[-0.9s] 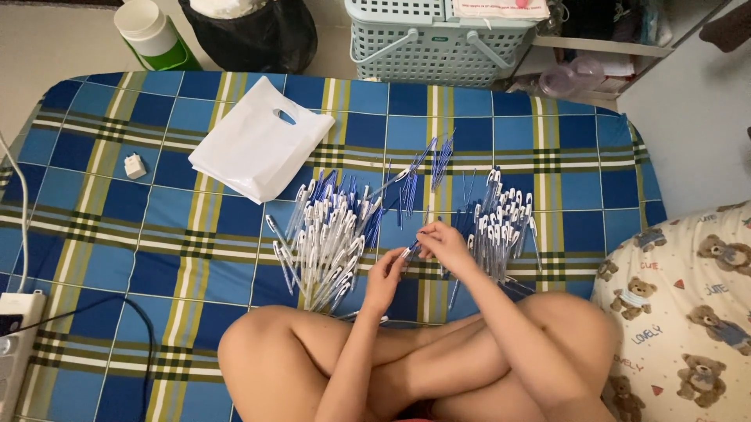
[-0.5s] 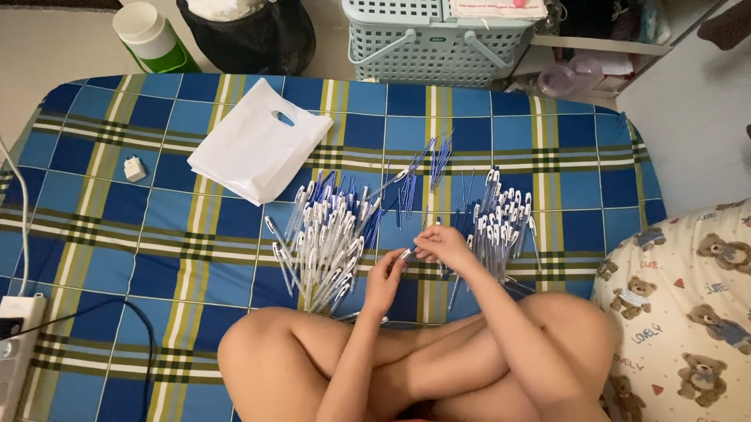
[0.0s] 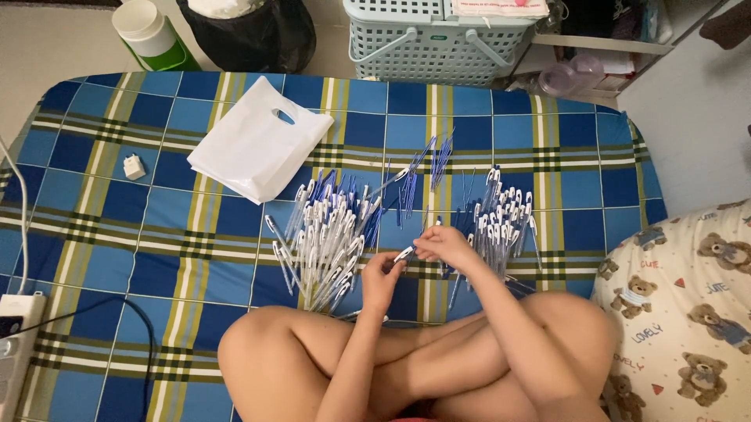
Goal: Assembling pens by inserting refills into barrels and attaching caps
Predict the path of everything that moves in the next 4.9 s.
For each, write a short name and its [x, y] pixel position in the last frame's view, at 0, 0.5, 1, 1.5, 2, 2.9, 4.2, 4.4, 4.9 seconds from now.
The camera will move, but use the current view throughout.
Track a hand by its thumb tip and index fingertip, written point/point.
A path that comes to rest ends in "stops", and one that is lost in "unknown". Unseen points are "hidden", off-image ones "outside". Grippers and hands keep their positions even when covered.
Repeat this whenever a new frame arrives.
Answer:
clear pen barrel with white clip: [399, 257] [403, 256] [403, 258] [407, 261] [419, 249] hidden hidden hidden hidden
clear pen barrel with white clip: [357, 315] [357, 315] [357, 315] [357, 315] [357, 315] [366, 318] [376, 242] stops
left hand: [404, 260]/[401, 253] [405, 257]/[404, 256] [405, 257]/[406, 254] [411, 262]/[411, 258] [412, 265]/[409, 257] [376, 318]/[386, 297] [380, 239]/[377, 236] [380, 243]/[376, 237] [384, 245]/[379, 241]
right hand: [414, 241]/[417, 241] [418, 242]/[412, 236] [414, 247]/[409, 242] [428, 229]/[423, 220] [419, 242]/[417, 227] [444, 235]/[445, 228] [416, 212]/[415, 210] [414, 195]/[418, 196] [412, 198]/[418, 202]

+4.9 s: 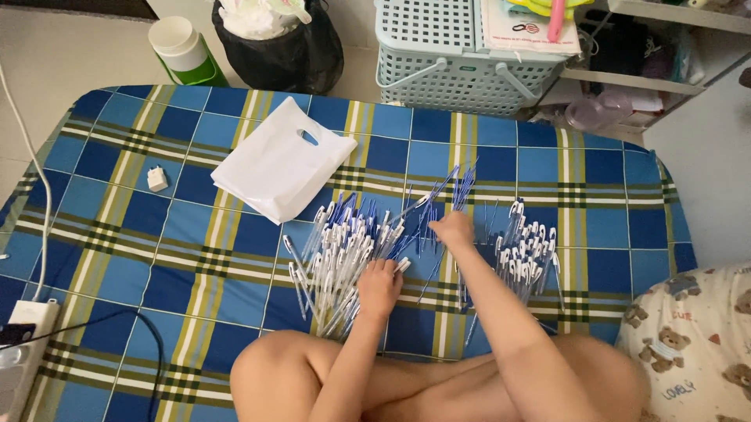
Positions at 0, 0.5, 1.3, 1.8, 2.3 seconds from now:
clear pen barrel with white clip: [392, 275] [399, 288] [412, 302] stops
thin blue pen refill: [435, 227] [443, 258] [441, 276] [434, 285] hidden
left hand: [400, 273]/[395, 269] [400, 282]/[403, 273] [413, 300]/[416, 284] [416, 300]/[416, 284] [411, 297]/[411, 279]
right hand: [431, 227]/[436, 230] [445, 248]/[443, 247] [454, 266]/[460, 263] [442, 276]/[458, 257] [463, 266]/[461, 259]

